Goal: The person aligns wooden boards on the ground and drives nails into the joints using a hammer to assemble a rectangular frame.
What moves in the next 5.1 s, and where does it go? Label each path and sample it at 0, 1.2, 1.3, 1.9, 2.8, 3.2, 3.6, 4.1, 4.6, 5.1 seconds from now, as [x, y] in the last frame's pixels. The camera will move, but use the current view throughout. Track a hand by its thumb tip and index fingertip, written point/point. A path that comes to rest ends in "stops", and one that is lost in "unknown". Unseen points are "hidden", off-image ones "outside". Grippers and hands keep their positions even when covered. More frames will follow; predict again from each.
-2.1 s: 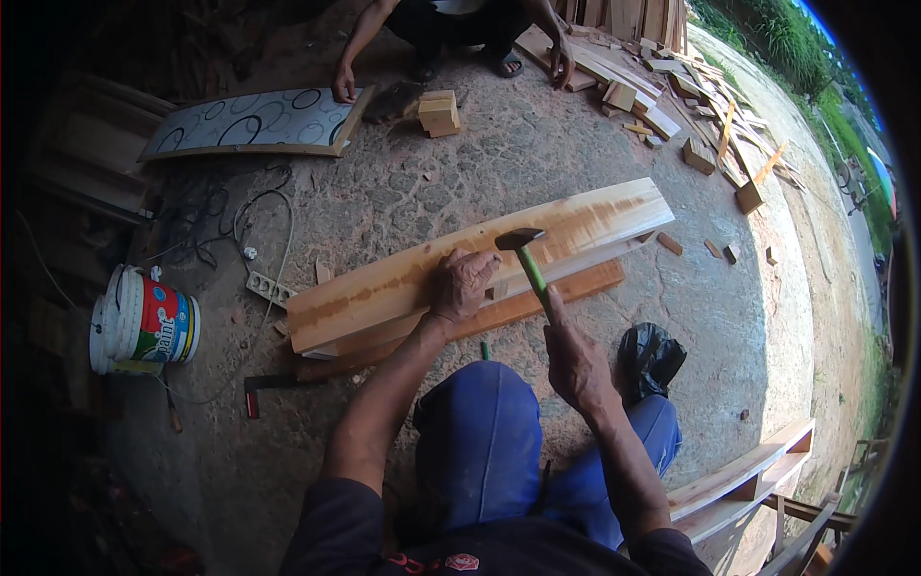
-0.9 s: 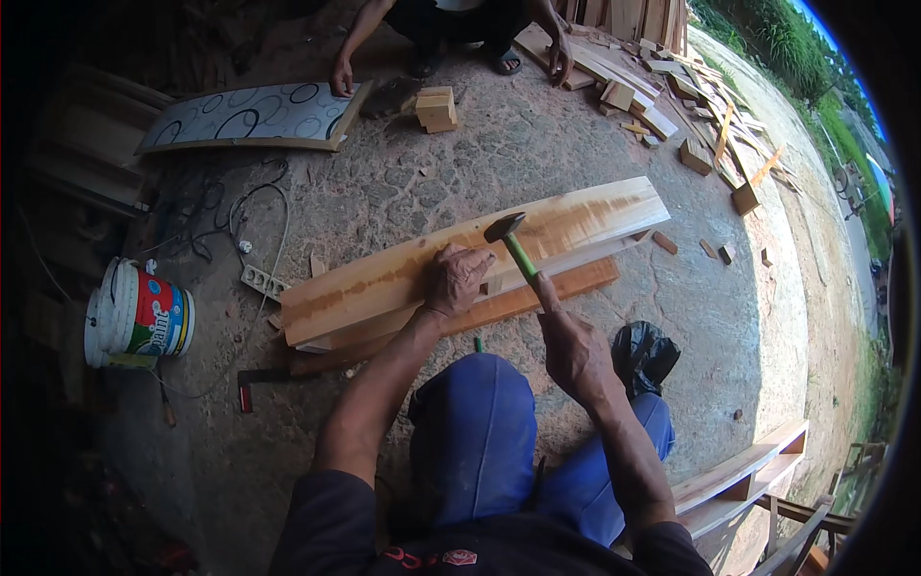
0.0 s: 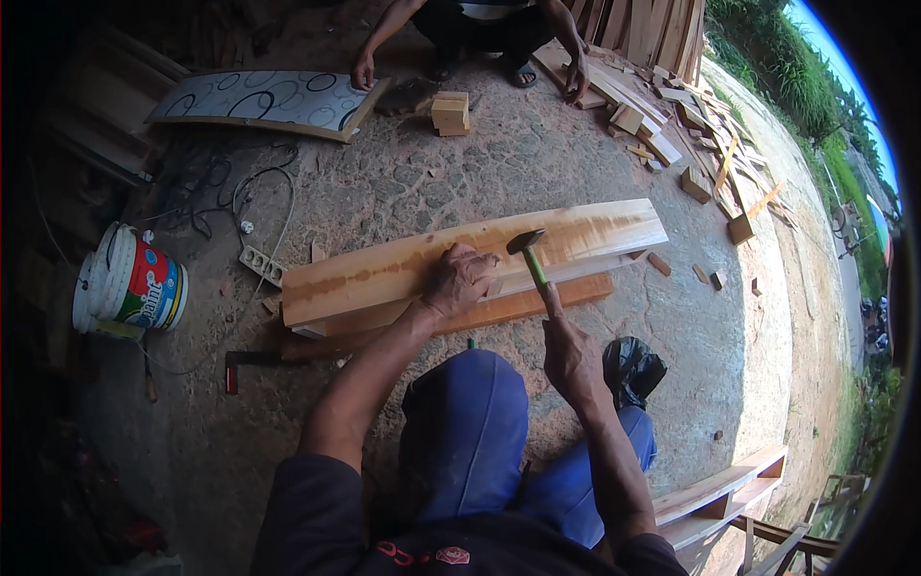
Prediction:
green-handled hammer: [538, 274] [540, 284] [545, 288] [816, 302] [855, 230] [544, 260] [522, 281] [521, 293] [517, 284] [568, 367]
rectangular wooden frame: [472, 272] [470, 267] [478, 266] [469, 269] [468, 266] [476, 266] [479, 256] [475, 260] [470, 257] [512, 280]
left hand: [490, 279]/[494, 270] [484, 255]/[489, 235] [483, 245]/[485, 224] [464, 236]/[447, 236] [467, 232]/[451, 231] [464, 233]/[450, 233] [472, 234]/[457, 234] [471, 231]/[456, 230] [468, 231]/[452, 230] [469, 285]/[439, 269]
right hand: [550, 334]/[556, 283] [558, 336]/[570, 286] [558, 340]/[573, 291] [713, 301]/[735, 240] [754, 283]/[829, 231] [557, 326]/[566, 274] [539, 334]/[536, 285] [546, 337]/[544, 295] [549, 343]/[548, 295] [549, 389]/[558, 379]

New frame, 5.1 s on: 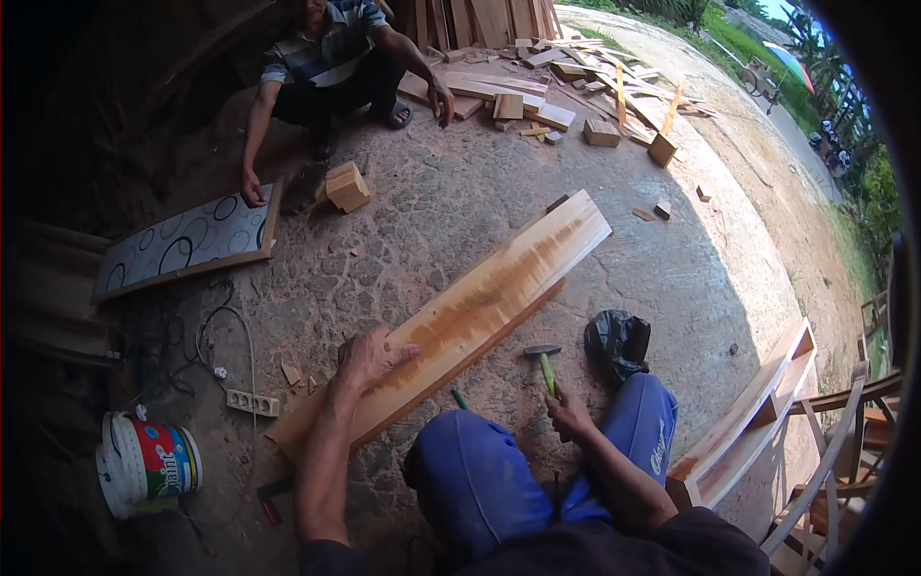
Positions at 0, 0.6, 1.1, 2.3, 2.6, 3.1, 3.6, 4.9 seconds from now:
green-handled hammer: [548, 376] [537, 404] stops
rectangular wooden frame: [458, 325] [472, 358] [431, 367] [403, 342] [407, 322] [437, 299] [464, 302] [424, 339]
left hand: [419, 351]/[390, 346] [465, 425]/[441, 416] [451, 386]/[427, 382] [443, 372]/[406, 348] [422, 357]/[387, 333] [446, 320]/[391, 304] [472, 319]/[437, 288] [345, 394]/[342, 407]
right hand: [545, 398]/[550, 383] [520, 352]/[548, 347] [535, 343]/[551, 331] [532, 206]/[535, 201] [552, 235]/[559, 229] [570, 330]/[588, 325] [544, 392]/[559, 383] [495, 309]/[505, 302]

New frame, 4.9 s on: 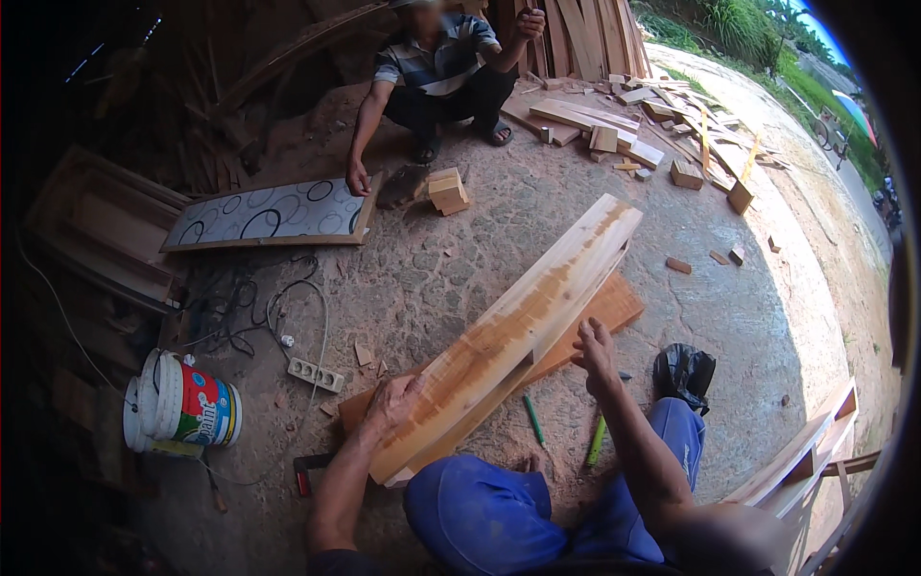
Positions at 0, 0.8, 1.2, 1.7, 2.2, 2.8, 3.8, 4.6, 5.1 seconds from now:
rectangular wooden frame: [511, 340] [471, 361] [487, 359] [509, 354] [507, 347] [511, 350] [512, 349] [476, 360] [505, 345]
left hand: [424, 378]/[414, 392] [337, 376]/[331, 376] [554, 291]/[529, 284] [574, 276]/[547, 272] [577, 273]/[546, 270] [587, 285]/[560, 282] [581, 281]/[559, 283] [590, 292]/[560, 274] [580, 275]/[561, 280]
right hand: [582, 322]/[589, 319] [505, 346]/[501, 355] [593, 378]/[588, 383] [623, 382]/[621, 382] [677, 386]/[680, 385] [699, 364]/[700, 354] [612, 271]/[587, 277] [613, 273]/[586, 281] [599, 267]/[597, 262]

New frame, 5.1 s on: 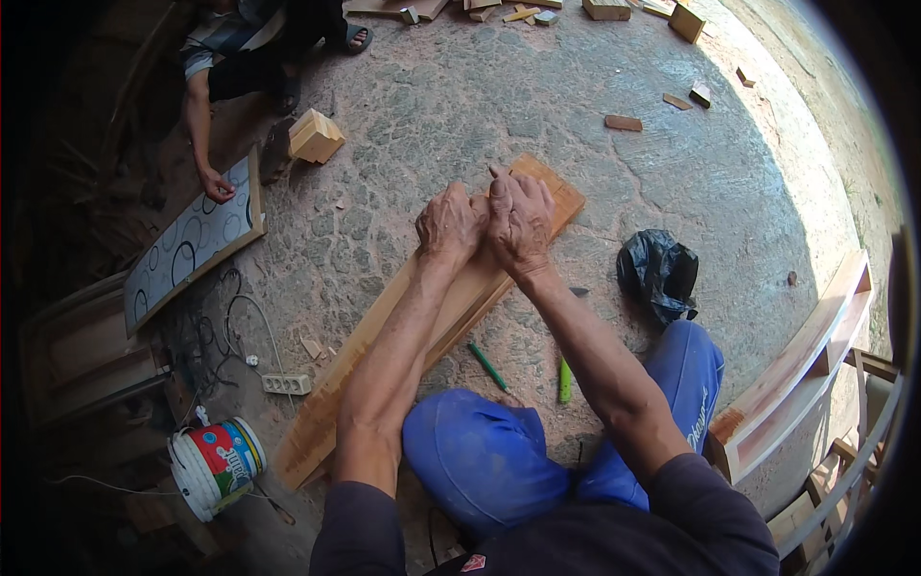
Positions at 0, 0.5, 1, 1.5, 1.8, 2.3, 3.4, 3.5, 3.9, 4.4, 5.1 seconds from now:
green-handled hammer: [566, 372] [566, 372] [566, 372] [570, 342] [568, 334] [572, 305] [562, 336] [562, 336] [562, 336] [562, 336] [556, 317]
rectangular wooden frame: [410, 324] [382, 343] [381, 347] [406, 327] [413, 318] [419, 314] [419, 306] [420, 307] [389, 342] [410, 331] [387, 360]
left hand: [480, 193]/[461, 203] [457, 193]/[438, 201] [462, 185]/[452, 193] [456, 185]/[440, 193] [460, 182]/[443, 189] [461, 181]/[447, 189] [447, 186]/[435, 196] [449, 185]/[438, 195] [480, 199]/[469, 205] [489, 217]/[489, 193] [453, 244]/[455, 242]
right hand: [494, 184]/[495, 170] [469, 174]/[463, 173] [568, 265]/[564, 258] [563, 330]/[576, 312] [547, 320]/[558, 312] [552, 293]/[533, 297] [596, 305]/[604, 306] [603, 303]/[613, 304] [611, 304]/[620, 301] [572, 281]/[573, 280] [544, 335]/[566, 316]

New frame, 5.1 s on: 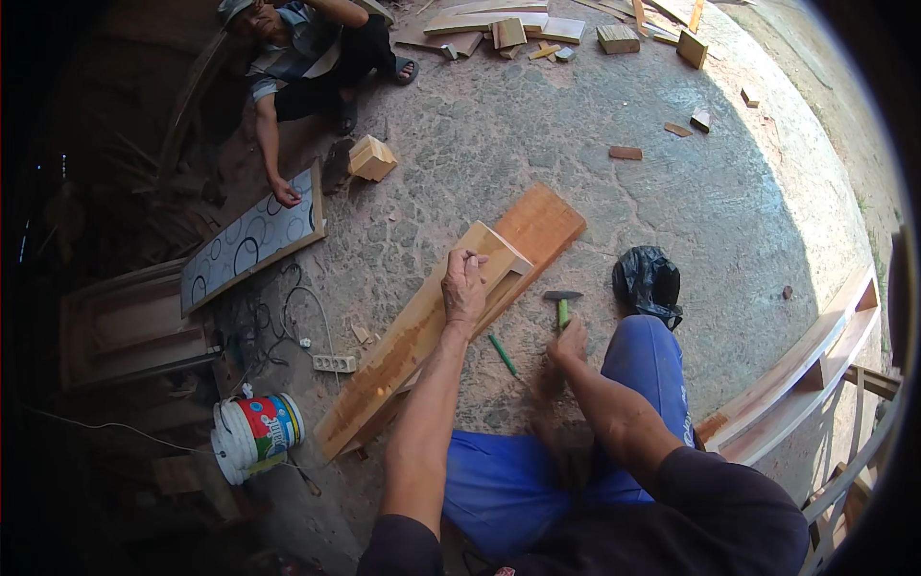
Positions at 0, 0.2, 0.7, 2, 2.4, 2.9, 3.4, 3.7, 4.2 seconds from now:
green-handled hammer: [563, 321] [564, 329] [571, 278] [521, 250] [515, 251] [500, 240] [522, 242] [488, 222] [532, 247]
rectangular wooden frame: [420, 340] [417, 340] [405, 347] stops
left hand: [473, 257]/[475, 255] [488, 257]/[488, 256] [500, 248]/[501, 245] [500, 242]/[498, 243] [503, 245]/[501, 239] [500, 244]/[498, 241] [504, 244]/[503, 243] [474, 243]/[478, 243] [469, 242]/[468, 240]
right hand: [553, 335]/[573, 321] [562, 340]/[576, 323] [572, 305]/[577, 280] [557, 294]/[542, 254] [556, 291]/[530, 250] [550, 284]/[524, 240] [544, 289]/[521, 245] [534, 272]/[510, 222] [565, 294]/[549, 248]

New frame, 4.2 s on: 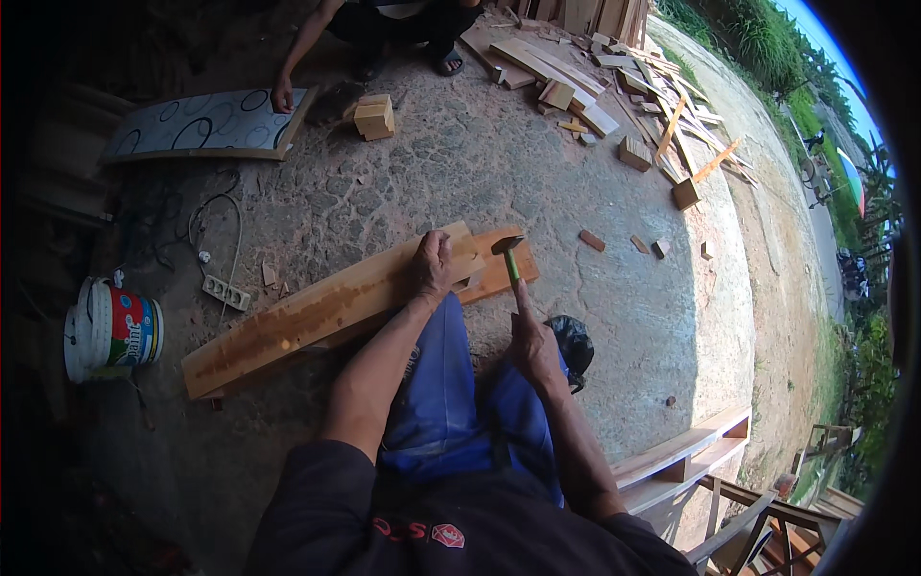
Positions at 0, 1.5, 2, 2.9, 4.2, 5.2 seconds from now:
green-handled hammer: [514, 274] [509, 276] [504, 280] [492, 244] [501, 267] [541, 258]
rectangular wooden frame: [334, 308] [380, 282] [370, 288] [349, 292] [333, 312] [335, 309]
left hand: [448, 240]/[445, 237] [458, 223]/[439, 226] [460, 220]/[442, 224] [462, 219]/[445, 221] [465, 211]/[452, 218] [471, 206]/[459, 213]
right hand: [518, 326]/[528, 281] [520, 283]/[540, 271] [496, 305]/[502, 287] [474, 255]/[471, 261] [517, 320]/[520, 280] [535, 299]/[548, 273]

